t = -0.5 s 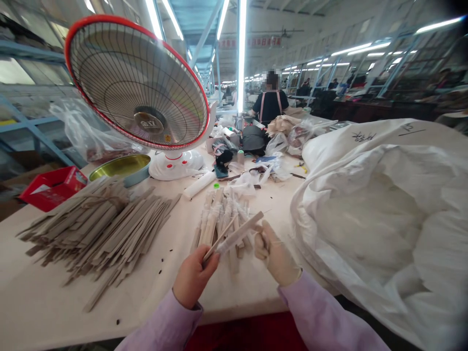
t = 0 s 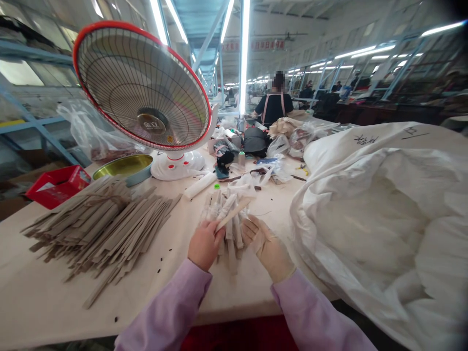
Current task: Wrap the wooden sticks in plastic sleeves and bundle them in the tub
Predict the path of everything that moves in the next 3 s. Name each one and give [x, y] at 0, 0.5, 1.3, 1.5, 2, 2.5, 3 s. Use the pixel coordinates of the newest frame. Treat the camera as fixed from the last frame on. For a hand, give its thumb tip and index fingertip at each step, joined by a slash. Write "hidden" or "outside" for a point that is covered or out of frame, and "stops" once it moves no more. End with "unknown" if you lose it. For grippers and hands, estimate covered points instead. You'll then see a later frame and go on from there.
flat wooden stick: [233, 213] [221, 219] stops
flat wooden stick: [212, 214] [236, 230] [244, 253] [246, 254] [238, 257] [240, 247] [240, 237]
left hand: [226, 229]/[227, 229] [248, 252]/[241, 253] [237, 271]/[242, 284] [237, 273]/[241, 288] [232, 263]/[236, 280] [221, 275]/[223, 268] [224, 257]/[221, 270]
right hand: [260, 222]/[253, 217] [265, 224]/[252, 216] [263, 224]/[263, 234] [260, 225]/[261, 235] [243, 243]/[246, 252] [238, 247]/[231, 257] [246, 229]/[229, 235]

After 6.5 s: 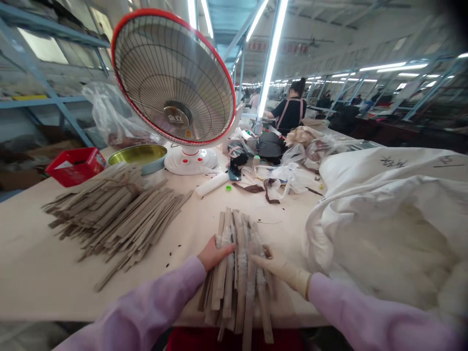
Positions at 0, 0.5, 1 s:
bundle of plastic-wrapped sticks: [237, 268] [255, 272] [227, 251]
left hand: [237, 247]/[229, 237] [255, 252]/[250, 243] unknown
right hand: [251, 260]/[255, 246] [263, 256]/[254, 247] [220, 266]/[218, 245]

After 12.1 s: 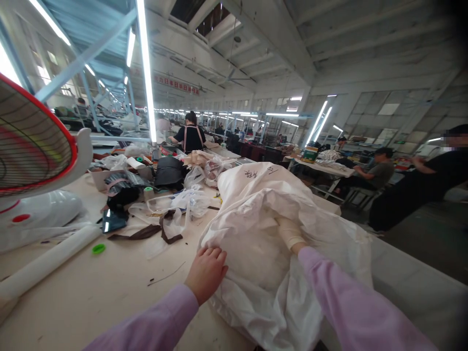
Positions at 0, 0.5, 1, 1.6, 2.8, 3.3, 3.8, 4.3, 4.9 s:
bunch of plastic sleeves: hidden [255, 231] [212, 276] outside outside outside outside outside outside
left hand: [227, 267]/[229, 257] [254, 252]/[241, 225] [230, 273]/[218, 277] outside outside unknown
right hand: [276, 226]/[273, 222] [263, 234]/[252, 219] [230, 274]/[221, 257] outside/[151, 329] outside outside outside outside outside

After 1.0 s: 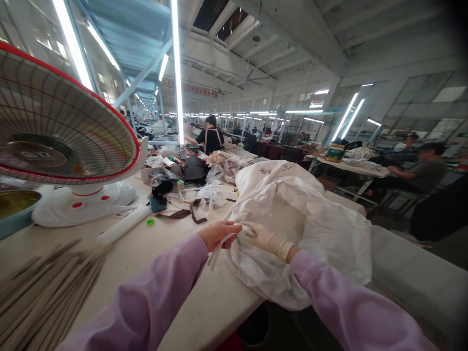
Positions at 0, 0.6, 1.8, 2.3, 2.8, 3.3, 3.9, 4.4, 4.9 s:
bunch of plastic sleeves: [233, 234] [155, 244] [156, 320] [147, 319] [168, 312] [165, 304] [165, 306] [159, 302] [171, 300]
left hand: [245, 228]/[237, 232] [163, 237]/[152, 247] [134, 348]/outside outside [98, 284]/[108, 272] [159, 322]/[157, 323] [148, 321]/[147, 318] [130, 313]/[131, 310] [92, 297]/[90, 293]
right hand: [245, 236]/[238, 226] [192, 285]/[196, 256] [166, 285]/[157, 292] [171, 288]/[165, 289] [163, 302]/[163, 292] [167, 300]/[151, 305] [159, 295]/[155, 300] [148, 310]/[155, 305] [155, 301]/[160, 301]

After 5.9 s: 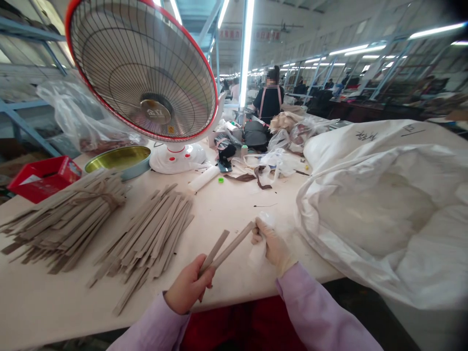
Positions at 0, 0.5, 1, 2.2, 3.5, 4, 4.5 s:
flat wooden stick: [233, 246] [238, 241] [250, 230] [232, 220] stops
flat wooden stick: [214, 252] [220, 243] [233, 234] [230, 241] [240, 250] [240, 244] [245, 241]
left hand: [217, 270]/[211, 276] [229, 254]/[222, 261] [238, 248]/[232, 255] [235, 252]/[236, 261] [229, 260]/[228, 270] [229, 255]/[226, 266] [229, 258]/[226, 266]
right hand: [258, 219]/[257, 225] [244, 230]/[245, 242] [251, 227]/[253, 240] [256, 229]/[259, 236] [255, 233]/[254, 232] [253, 238]/[251, 242] [244, 246]/[252, 254]

